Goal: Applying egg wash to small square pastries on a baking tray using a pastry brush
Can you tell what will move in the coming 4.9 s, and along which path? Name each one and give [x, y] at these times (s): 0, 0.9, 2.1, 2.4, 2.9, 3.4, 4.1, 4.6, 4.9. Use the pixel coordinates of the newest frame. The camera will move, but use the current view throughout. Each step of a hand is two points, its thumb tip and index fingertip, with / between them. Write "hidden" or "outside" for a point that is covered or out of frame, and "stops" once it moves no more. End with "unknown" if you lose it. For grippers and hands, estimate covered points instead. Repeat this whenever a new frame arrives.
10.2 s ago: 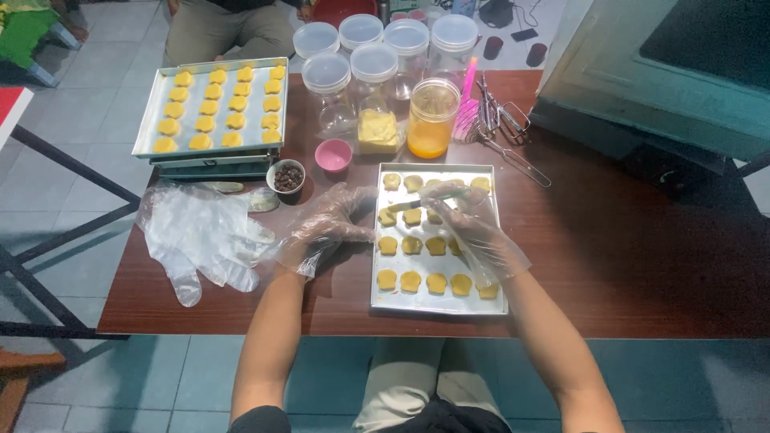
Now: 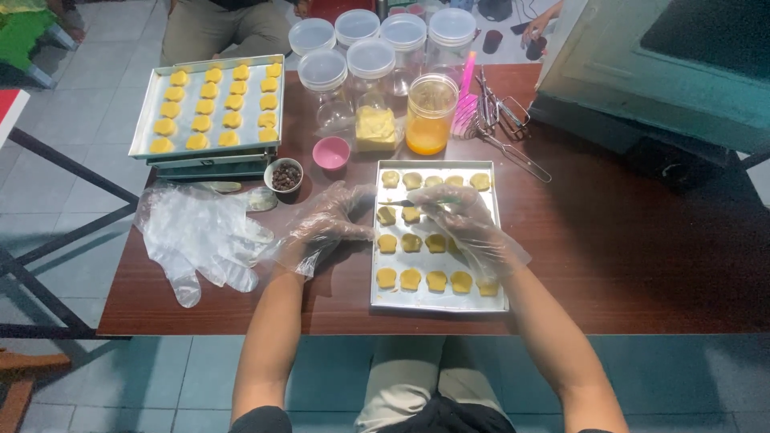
right hand: [414, 209]/[408, 202] [419, 217]/[408, 206] [424, 224]/[425, 202] [426, 213]/[424, 198] [444, 187]/[446, 183] [414, 212]/[407, 204] [420, 214]/[416, 204] [421, 210]/[415, 199] [424, 218]/[415, 211]

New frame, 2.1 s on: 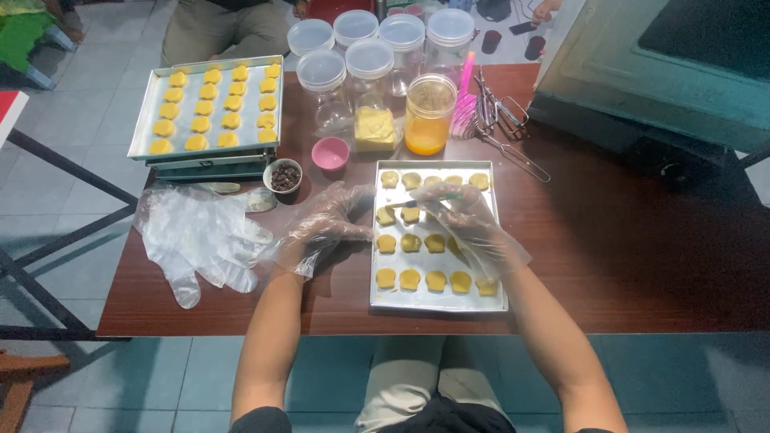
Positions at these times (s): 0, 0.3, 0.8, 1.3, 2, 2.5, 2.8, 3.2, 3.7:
small thin pastry brush: [419, 202] [421, 206] [418, 196] [417, 203] [418, 204] [416, 197] [419, 210] [419, 217] [418, 221]
right hand: [423, 221]/[424, 199] [426, 210]/[423, 196] [443, 185]/[445, 181] [413, 210]/[406, 202] [419, 211]/[415, 202] [420, 207]/[414, 196] [423, 215]/[414, 208] [412, 222]/[405, 218] [415, 220]/[408, 218]

